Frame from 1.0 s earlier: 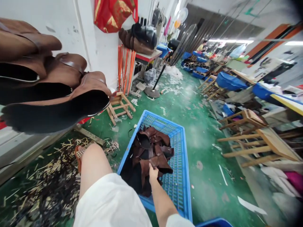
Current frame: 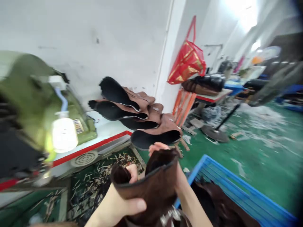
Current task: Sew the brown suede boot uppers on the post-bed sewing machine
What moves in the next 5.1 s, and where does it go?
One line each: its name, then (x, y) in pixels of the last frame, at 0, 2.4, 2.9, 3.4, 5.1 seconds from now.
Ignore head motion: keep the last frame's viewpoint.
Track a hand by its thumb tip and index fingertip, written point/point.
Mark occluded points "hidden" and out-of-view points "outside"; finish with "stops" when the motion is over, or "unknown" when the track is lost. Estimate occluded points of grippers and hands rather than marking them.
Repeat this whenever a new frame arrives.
brown suede boot upper: (151, 191) (37, 209) (36, 211) (51, 193) (21, 218)
left hand: (150, 201)/(135, 189) (37, 188)/(37, 200) (12, 202)/outside (38, 184)/(40, 208) (18, 178)/(23, 200)
right hand: (175, 151)/(159, 149) (27, 183)/(32, 171) (45, 182)/(60, 176) (26, 178)/(59, 165) (49, 174)/(60, 165)

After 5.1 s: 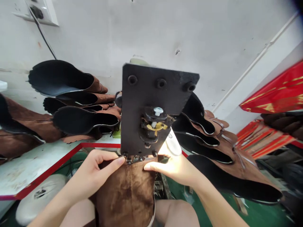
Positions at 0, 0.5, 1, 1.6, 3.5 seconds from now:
brown suede boot upper: (127, 194) (122, 196) (128, 188) (117, 190) (126, 213)
left hand: (127, 157)/(122, 175) (125, 165)/(114, 170) (122, 166)/(110, 177) (99, 175)/(88, 190) unknown
right hand: (143, 166)/(145, 160) (131, 168)/(129, 160) unknown

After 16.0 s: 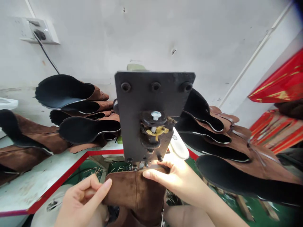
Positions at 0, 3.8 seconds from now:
brown suede boot upper: (136, 194) (138, 200)
left hand: (113, 181)/(95, 200) (133, 177)/(120, 201)
right hand: (143, 171)/(145, 175) (153, 174)/(163, 182)

